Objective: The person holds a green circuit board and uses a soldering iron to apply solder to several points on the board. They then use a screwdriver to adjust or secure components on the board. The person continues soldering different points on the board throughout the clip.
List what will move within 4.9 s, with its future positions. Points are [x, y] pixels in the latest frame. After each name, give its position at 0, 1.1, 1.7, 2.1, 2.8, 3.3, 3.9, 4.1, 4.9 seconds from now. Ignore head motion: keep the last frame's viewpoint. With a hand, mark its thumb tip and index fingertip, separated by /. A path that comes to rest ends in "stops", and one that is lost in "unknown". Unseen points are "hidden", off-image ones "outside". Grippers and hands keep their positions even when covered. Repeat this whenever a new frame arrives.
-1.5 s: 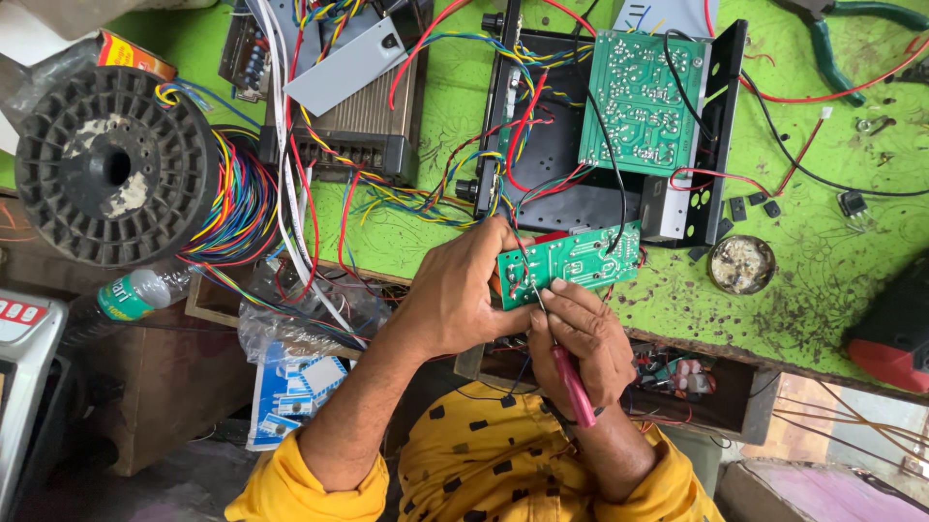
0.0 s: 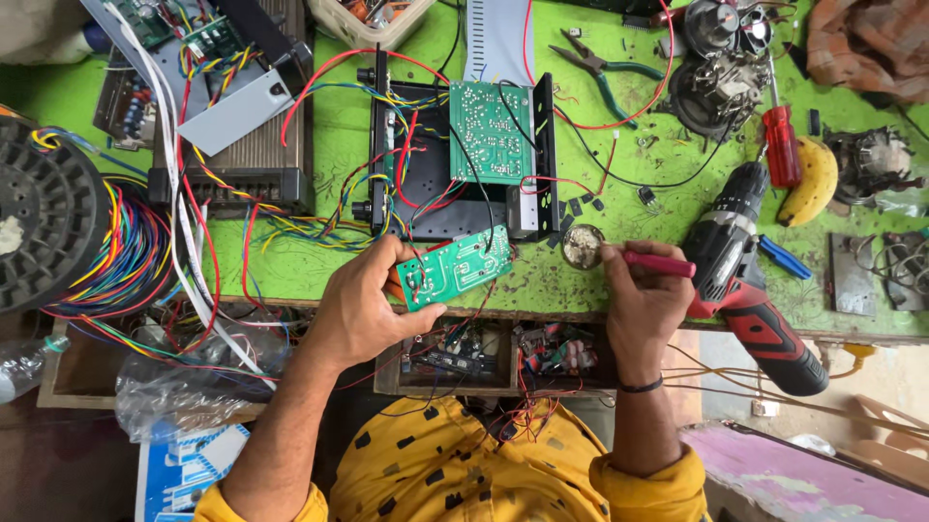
small pink-handled screwdriver: [652, 262] [646, 233] [687, 278] [559, 351] [499, 328] [498, 327] [498, 325] [498, 325] [587, 305]
right hand: [608, 251]/[632, 248] [602, 226]/[627, 225] [644, 262]/[653, 257] [548, 348]/[553, 334] [486, 333]/[495, 314] [487, 330]/[491, 313] [495, 323]/[492, 316] [493, 324]/[491, 315] [590, 309]/[592, 308]

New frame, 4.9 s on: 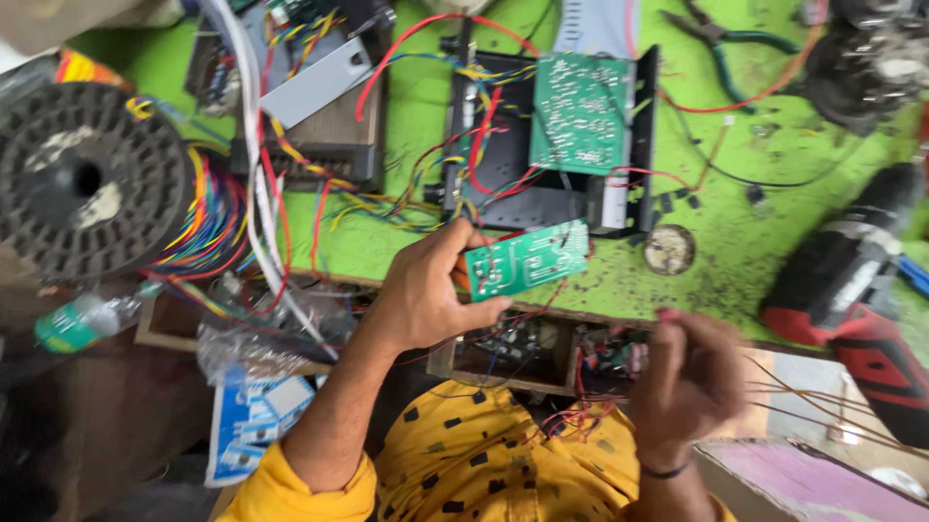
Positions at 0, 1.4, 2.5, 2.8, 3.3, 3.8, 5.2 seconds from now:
small pink-handled screwdriver: [669, 318] [749, 236] stops
blue-handled soldering iron: hidden hidden [874, 357] [859, 357] [863, 341] [831, 326] [812, 318]
left hand: [506, 307]/[477, 251] [492, 271]/[473, 246] stops
right hand: [670, 320]/[672, 320] outside [887, 343]/[918, 355] [866, 339]/[882, 352] [881, 330]/[915, 344] [843, 314]/[873, 328] [821, 306]/[845, 320]

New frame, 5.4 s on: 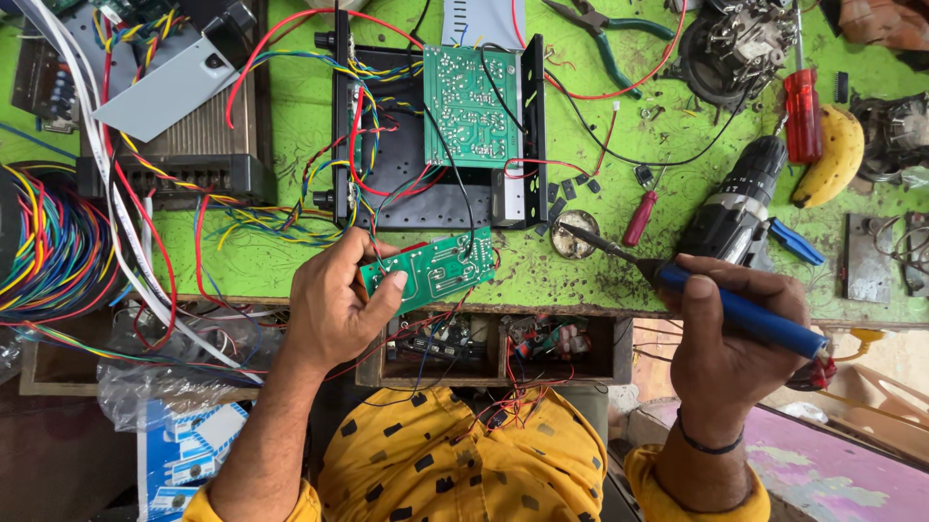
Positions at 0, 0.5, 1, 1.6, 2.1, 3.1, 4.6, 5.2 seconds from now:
blue-handled soldering iron: [694, 287] [693, 286] [692, 285] [723, 301] [708, 297] [602, 333] [589, 336] [581, 361]
right hand: [701, 276]/[720, 288] [700, 274]/[721, 286] [699, 276]/[721, 286] [731, 292]/[760, 304] [716, 284]/[737, 294] [629, 343]/[635, 334] [610, 347]/[619, 338] [592, 376]/[610, 360]

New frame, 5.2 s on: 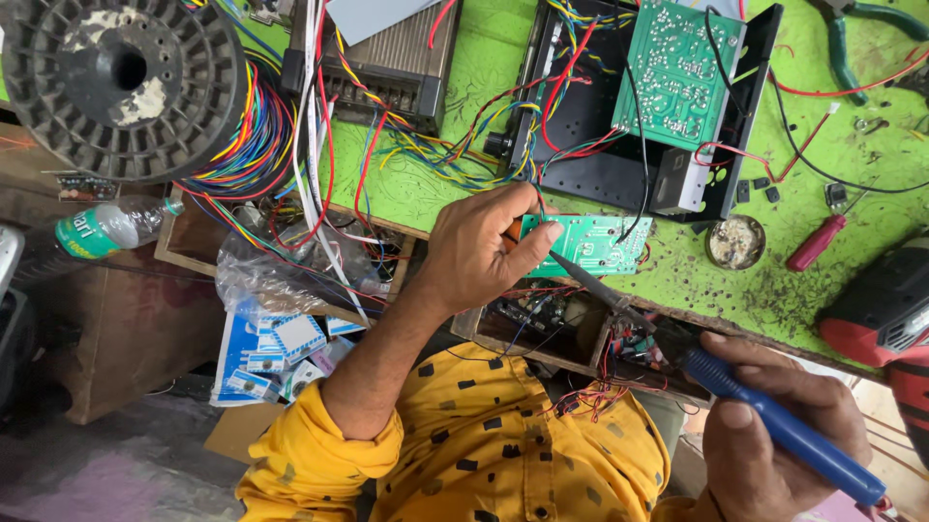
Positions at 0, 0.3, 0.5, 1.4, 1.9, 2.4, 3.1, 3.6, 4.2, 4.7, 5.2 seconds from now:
blue-handled soldering iron: [721, 378] [725, 375] [726, 367] [666, 345] [694, 374] [699, 378] [679, 296] [696, 274] stops
left hand: [557, 230]/[529, 224] [557, 229]/[530, 223] [557, 228]/[529, 222] [552, 210]/[521, 216] [557, 218]/[525, 220] stops
right hand: [738, 398]/[754, 387] [749, 394]/[759, 378] [757, 388]/[760, 370] [676, 354]/[695, 343] [711, 393]/[720, 380] [718, 396]/[726, 385] [753, 296]/[731, 304] [772, 269]/[747, 276] stops

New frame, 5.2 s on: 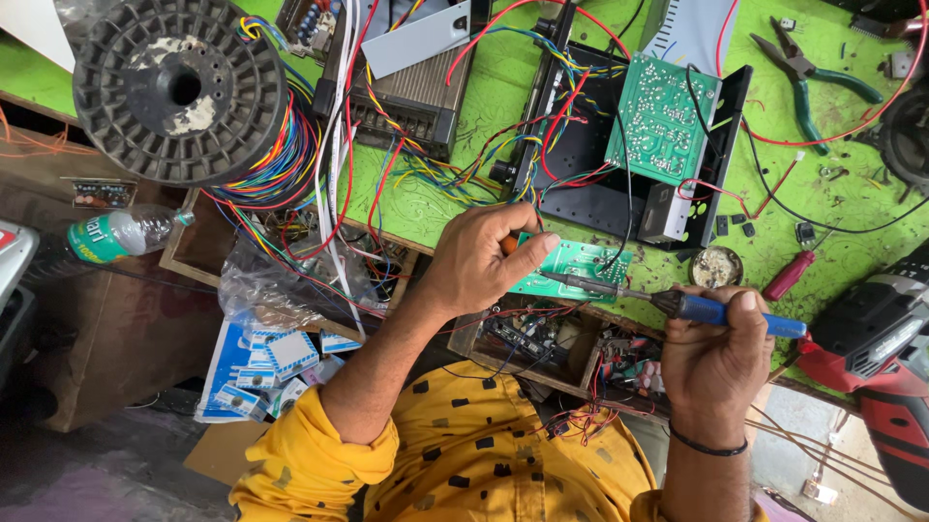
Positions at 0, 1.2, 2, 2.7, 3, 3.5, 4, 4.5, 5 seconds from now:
small green circuit board: [570, 268] [566, 268] [530, 263] [550, 264] stops
blue-handled soldering iron: [679, 304] [678, 307] outside [900, 413] [866, 393] [875, 397] [877, 393] [893, 439] [898, 445]
left hand: [557, 243]/[522, 245] [547, 244]/[523, 244] [506, 242]/[494, 236] [527, 241]/[511, 243] stops
right hand: [751, 299]/[723, 305] [744, 299]/[718, 300] outside outside outside/[899, 408] outside/[907, 410] outside/[910, 402] outside outside

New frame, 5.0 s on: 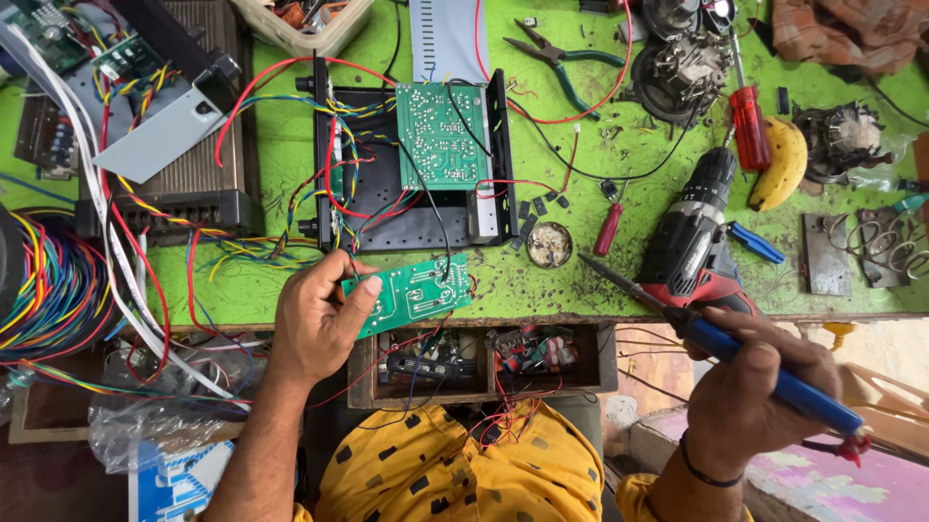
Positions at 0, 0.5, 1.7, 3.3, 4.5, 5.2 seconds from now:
small green circuit board: [408, 293] [397, 297] [317, 294] [404, 285] [418, 289] [418, 290]
blue-handled soldering iron: [721, 344] outside outside [756, 397] [563, 310] [558, 310]
left hand: [376, 281]/[366, 287] [362, 283]/[355, 286] [289, 261]/[291, 263] [354, 273]/[352, 283] [391, 277]/[378, 285] [390, 277]/[377, 284]
right hand: [766, 350]/[763, 343] outside outside [792, 383]/[760, 376] [619, 303]/[601, 311] [620, 297]/[594, 310]

